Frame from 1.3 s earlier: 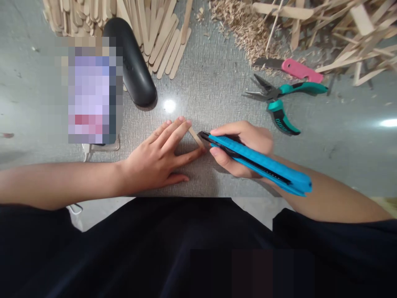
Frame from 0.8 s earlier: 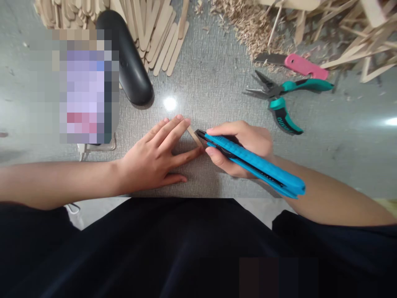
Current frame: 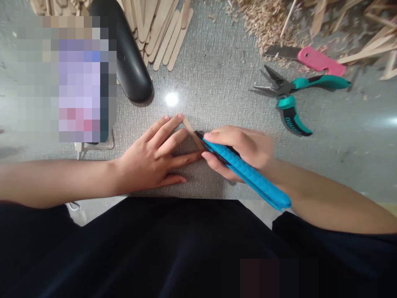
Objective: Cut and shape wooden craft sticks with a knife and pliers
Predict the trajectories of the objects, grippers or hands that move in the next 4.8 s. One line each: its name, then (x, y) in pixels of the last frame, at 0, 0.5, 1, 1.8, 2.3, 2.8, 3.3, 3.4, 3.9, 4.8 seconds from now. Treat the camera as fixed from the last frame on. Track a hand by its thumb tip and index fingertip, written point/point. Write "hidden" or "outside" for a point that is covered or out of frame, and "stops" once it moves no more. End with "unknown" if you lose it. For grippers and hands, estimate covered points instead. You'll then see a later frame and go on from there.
left hand: (182, 176)/(206, 150) (184, 180)/(205, 152) (184, 180)/(205, 153) (184, 179)/(204, 152) (185, 181)/(204, 151) (183, 180)/(203, 152) (186, 180)/(205, 147) (186, 179)/(207, 144) (186, 178)/(208, 144) (186, 177)/(210, 143)

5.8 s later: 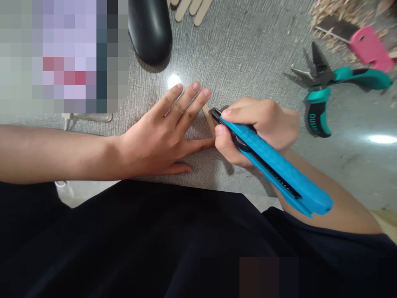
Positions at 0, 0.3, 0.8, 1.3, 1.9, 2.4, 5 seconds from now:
blue utility knife: (269, 162) (267, 163) (266, 164) (263, 166) (260, 169) (259, 169) hidden
wooden craft stick: (209, 118) (209, 120) (209, 119) (208, 119) (209, 118) (209, 118) (201, 132)
left hand: (195, 164)/(216, 133) (193, 167)/(221, 129) (189, 165)/(221, 128) (188, 164)/(223, 129) (188, 163)/(227, 130) (187, 163)/(227, 129) (189, 165)/(194, 116)

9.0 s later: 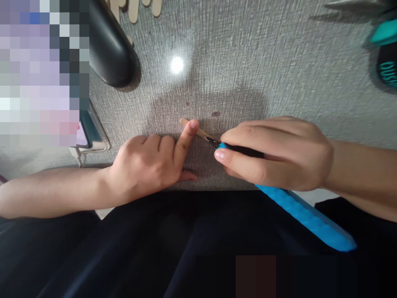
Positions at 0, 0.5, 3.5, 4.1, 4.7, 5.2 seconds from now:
blue utility knife: (280, 196) (279, 195) (326, 172) (344, 155) hidden (338, 170)
wooden craft stick: (200, 132) (199, 132) (206, 133) (207, 135) (205, 149) (205, 149)
left hand: (199, 168)/(189, 120) (198, 169)/(190, 120) (190, 163)/(202, 135) (197, 165)/(199, 130) (197, 149)/(193, 151) (191, 169)/(186, 156)
right hand: (227, 153)/(213, 159) (227, 154)/(215, 159) (218, 161)/(219, 128) (222, 157)/(230, 109) (217, 215)/(216, 124) (229, 186)/(218, 108)

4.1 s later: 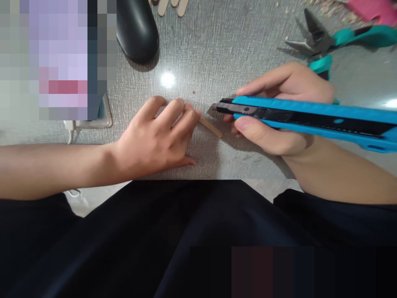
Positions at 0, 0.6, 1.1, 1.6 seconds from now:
blue utility knife: (307, 120) (304, 137) (304, 129) (304, 140)
left hand: (194, 151)/(199, 119) (204, 125)/(198, 130) (206, 130)/(193, 132) (194, 137)/(187, 132)
right hand: (222, 137)/(234, 91) (223, 173)/(223, 103) (233, 149)/(222, 94) (215, 131)/(221, 115)

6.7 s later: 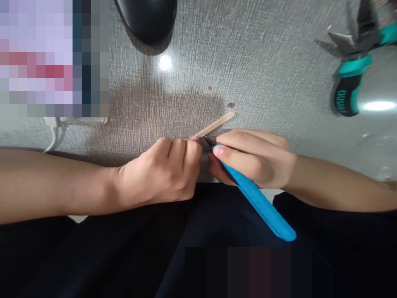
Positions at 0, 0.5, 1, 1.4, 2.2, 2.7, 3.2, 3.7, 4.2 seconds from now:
blue utility knife: hidden (251, 188) (247, 189) (243, 190) (247, 188) (273, 182) (247, 185) (255, 189) (260, 185)
wooden craft stick: (213, 127) (214, 127) (214, 126) (214, 127) (210, 138) (210, 141) (210, 135) (210, 138) (208, 138)
left hand: (195, 153)/(180, 153) (196, 152)/(179, 153) (196, 151)/(179, 154) (196, 151)/(177, 156) (195, 164)/(185, 137) (189, 173)/(210, 149) (192, 167)/(234, 149) (191, 160)/(230, 141) (195, 163)/(229, 136)

